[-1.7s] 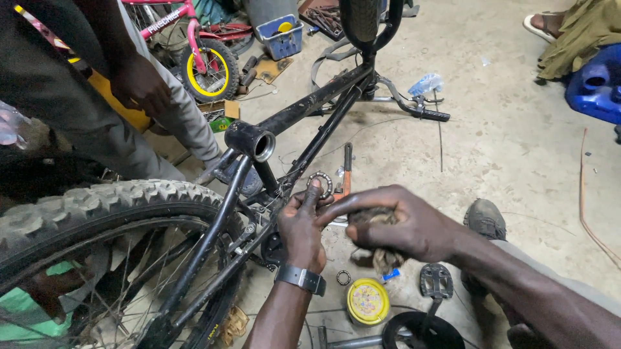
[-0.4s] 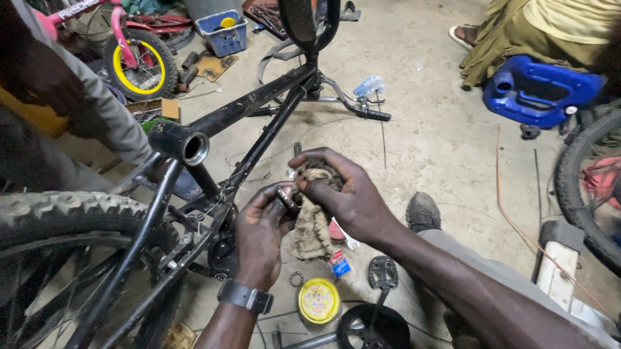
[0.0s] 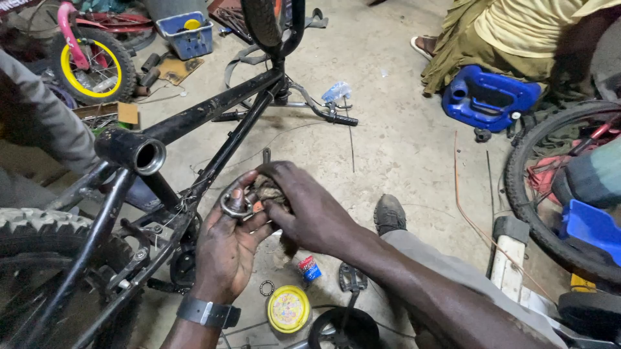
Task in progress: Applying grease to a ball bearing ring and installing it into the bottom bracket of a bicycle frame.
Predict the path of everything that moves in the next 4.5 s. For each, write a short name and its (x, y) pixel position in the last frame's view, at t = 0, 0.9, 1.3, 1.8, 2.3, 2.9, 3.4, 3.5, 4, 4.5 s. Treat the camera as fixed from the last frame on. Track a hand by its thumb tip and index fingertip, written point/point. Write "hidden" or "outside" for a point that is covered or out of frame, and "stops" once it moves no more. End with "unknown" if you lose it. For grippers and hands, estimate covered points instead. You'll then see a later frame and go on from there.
ball bearing ring: (236, 205) (281, 240) (244, 209) (261, 200) (257, 200) (254, 199) (238, 194) (238, 194) (259, 211) (263, 214)
dirty brown rag: (272, 199) (292, 207) (293, 188) (279, 211) (284, 185) (284, 206) (283, 195) (285, 201) (290, 247) (279, 270)
silver open-end wrench: (312, 240) (312, 240) (312, 240) (312, 240) (312, 240) (312, 240) (312, 240) (312, 240) (304, 226) (300, 217)
left hand: (239, 193)/(252, 174) (289, 223)/(305, 201) (246, 197)/(258, 183) (262, 210)/(270, 210) (253, 199)/(264, 211) (245, 194)/(259, 202) (230, 192)/(242, 189) (229, 193)/(241, 190) (253, 211)/(259, 210) (260, 214)/(267, 216)
right hand: (273, 207)/(263, 174) (278, 180)/(284, 201) (284, 174)/(284, 170) (268, 217)/(272, 198) (285, 163)/(289, 172) (276, 205)/(274, 196) (287, 201)/(284, 183) (286, 204)/(285, 191) (287, 238)/(287, 227) (305, 227)/(306, 212)

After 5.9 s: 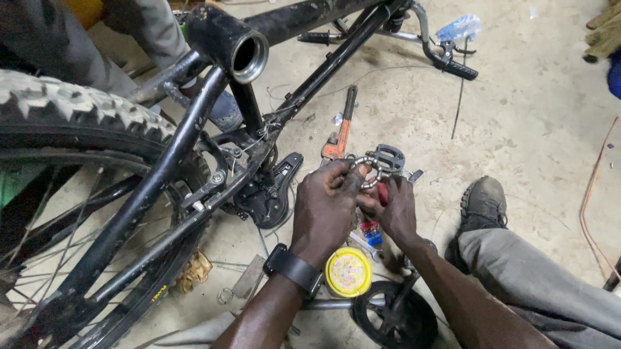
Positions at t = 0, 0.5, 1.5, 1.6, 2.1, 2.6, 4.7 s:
white grease jar: (376, 202) (379, 165) (372, 232) (362, 242) (369, 277) (380, 305) (360, 237)
red jar lid: (381, 194) (397, 153) (440, 251) (431, 264) (501, 228) (457, 218) (442, 229)
left hand: (368, 174)/(373, 176) (345, 168)/(347, 164) (347, 164)/(378, 157) (346, 167)/(383, 172) (307, 190)/(376, 192) (304, 221)/(369, 204) (286, 190)/(331, 163)
right hand: (364, 203)/(381, 183) (381, 185)/(402, 127) (406, 289)/(415, 167) (422, 289)/(391, 201) (463, 284)/(485, 126) (463, 180)/(420, 171) unknown

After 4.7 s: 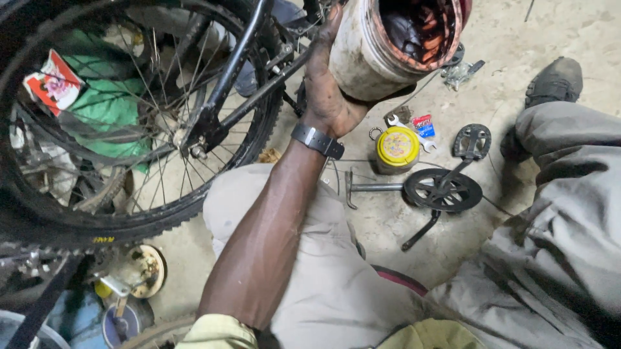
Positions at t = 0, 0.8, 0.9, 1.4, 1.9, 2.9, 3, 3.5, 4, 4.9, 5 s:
white grease jar: (393, 41) (382, 45) (378, 42) (368, 65) (378, 77) (320, 89) (319, 88) (315, 74) (318, 70) stops
red jar lid: (465, 15) outside outside outside (415, 12) (362, 31) (362, 30) (345, 9) (343, 4) (339, 4) (338, 1)
left hand: (333, 24)/outside (317, 21)/outside (310, 23)/(366, 1) (319, 39)/(364, 16) (332, 52)/(370, 20) (266, 65)/(306, 49) (265, 62)/(307, 46) (261, 58)/(295, 36) (262, 55)/(301, 36) (264, 55)/(293, 43) (265, 56)/(293, 42)

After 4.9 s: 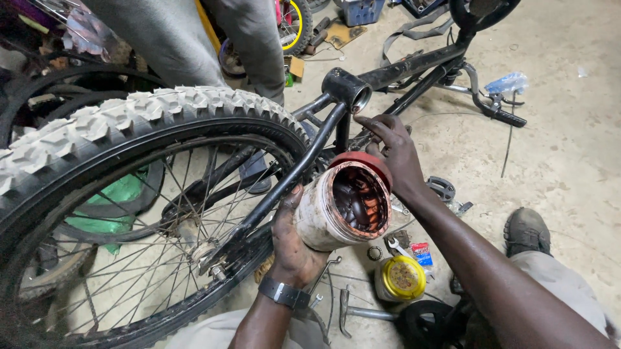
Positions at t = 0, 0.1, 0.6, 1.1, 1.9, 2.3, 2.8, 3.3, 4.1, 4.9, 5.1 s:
right hand: (374, 145)/(358, 121) (379, 142)/(362, 117) (371, 144)/(368, 103) (365, 138)/(363, 106) (388, 129)/(377, 99) (375, 137)/(363, 109) (386, 134)/(377, 91) (377, 143)/(374, 110) (376, 147)/(374, 110) (387, 134)/(373, 102) (379, 137)/(372, 100)

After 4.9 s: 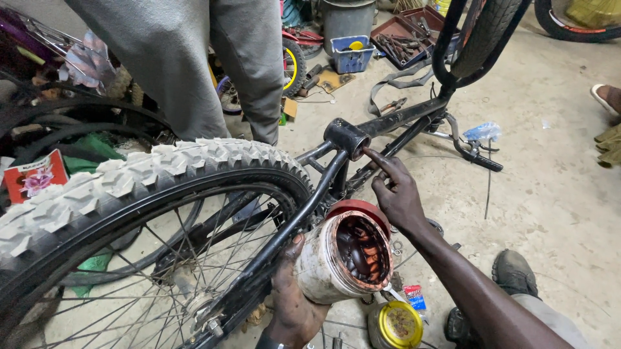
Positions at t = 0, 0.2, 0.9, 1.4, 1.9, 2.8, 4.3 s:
white grease jar: (343, 257) (343, 258) (343, 257) (340, 257) (354, 260) (359, 267) (335, 245)
red jar lid: (363, 209) (362, 210) (363, 208) (365, 211) (373, 210) (373, 219) (350, 198)
left hand: (296, 243)/(322, 225) (296, 243)/(323, 225) (296, 242)/(324, 228) (294, 244)/(323, 226) (307, 246)/(333, 223) (329, 256)/(337, 224) (288, 241)/(311, 220)
right hand: (378, 179)/(365, 150) (369, 182)/(363, 146) (379, 173)/(356, 148) (400, 195)/(376, 180) (414, 300)/(398, 246) (382, 310)/(376, 273) (358, 183)/(358, 149)

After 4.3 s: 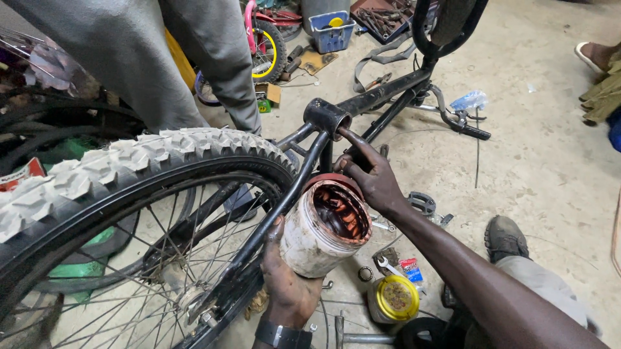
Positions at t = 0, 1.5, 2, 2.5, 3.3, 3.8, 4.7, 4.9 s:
red jar lid: (336, 180) hidden hidden hidden (347, 176) stops
right hand: (343, 164)/(340, 131) (356, 151)/(341, 127) (368, 136)/(355, 127) (385, 136)/(367, 125) (386, 155)/(375, 126) (365, 283)/(349, 213) (401, 220)/(383, 184) (391, 169)/(375, 143)

